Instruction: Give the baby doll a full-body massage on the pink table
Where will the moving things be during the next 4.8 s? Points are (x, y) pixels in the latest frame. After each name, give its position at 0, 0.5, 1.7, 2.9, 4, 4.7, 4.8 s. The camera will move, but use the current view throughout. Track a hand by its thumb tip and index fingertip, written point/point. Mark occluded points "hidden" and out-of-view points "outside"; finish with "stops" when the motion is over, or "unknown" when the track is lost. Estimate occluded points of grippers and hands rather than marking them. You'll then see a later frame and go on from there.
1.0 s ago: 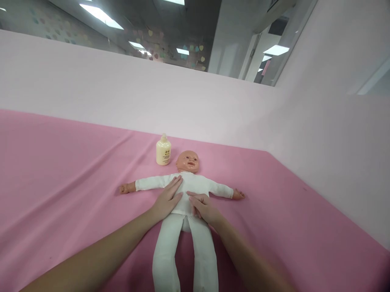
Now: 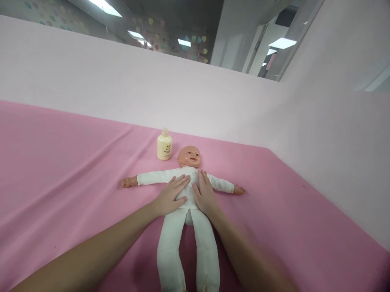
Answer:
left hand: (185, 195)/(192, 178) (181, 195)/(197, 191) (179, 191)/(187, 197) (184, 185)/(189, 176) (188, 191)/(192, 178) (184, 190)/(188, 203) (184, 189)/(184, 205)
right hand: (193, 182)/(197, 169) (193, 182)/(193, 169) (205, 176)/(192, 188) (193, 194)/(195, 214) (190, 186)/(189, 172) (197, 185)/(193, 202) (196, 187)/(198, 206)

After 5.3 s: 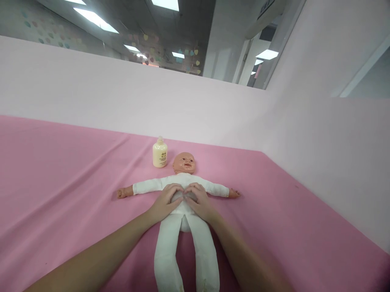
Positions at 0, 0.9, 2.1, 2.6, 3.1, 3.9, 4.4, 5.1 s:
left hand: (183, 197)/(185, 193) (158, 182)/(156, 174) (177, 196)/(181, 184) (180, 198)/(183, 184) (182, 203)/(187, 191) (183, 229)/(190, 202) (187, 235)/(188, 209) (178, 231)/(180, 208)
right hand: (186, 196)/(183, 195) (209, 185)/(212, 179) (174, 221)/(174, 197) (172, 280)/(157, 256) (181, 258)/(167, 237) (185, 224)/(187, 201) (188, 208)/(190, 192) (184, 222)/(190, 202)

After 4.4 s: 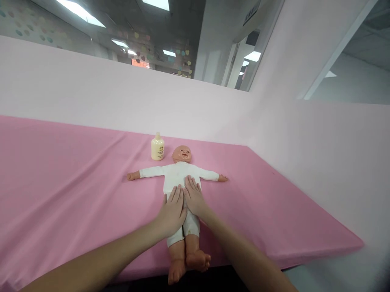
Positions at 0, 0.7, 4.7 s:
left hand: (184, 206)/(185, 189) (178, 204)/(178, 189) (153, 202)/(152, 208)
right hand: (184, 188)/(185, 177) (182, 197)/(186, 184) unknown

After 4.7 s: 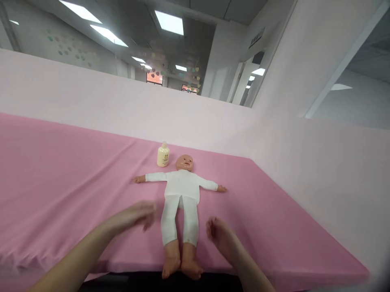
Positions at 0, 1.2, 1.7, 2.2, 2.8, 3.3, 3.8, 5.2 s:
left hand: (155, 203)/(154, 208) (170, 169)/(163, 164) (170, 170)/(167, 160) (169, 177)/(176, 167) (174, 174)/(174, 164) (166, 167)/(158, 162) (169, 169)/(164, 159) (170, 170)/(161, 164)

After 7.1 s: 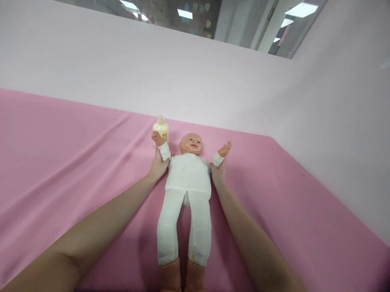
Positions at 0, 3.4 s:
right hand: (211, 162)/(218, 152) (211, 164)/(210, 156)

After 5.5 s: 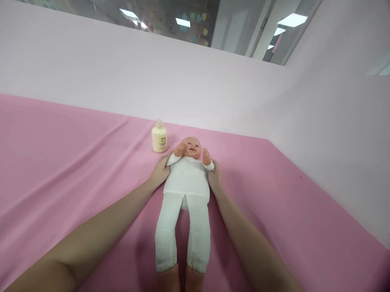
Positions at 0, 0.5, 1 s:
left hand: (170, 165)/(175, 151) (166, 156)/(158, 148) (168, 164)/(178, 154)
right hand: (208, 167)/(206, 161) (215, 162)/(235, 158) (210, 169)/(206, 158)

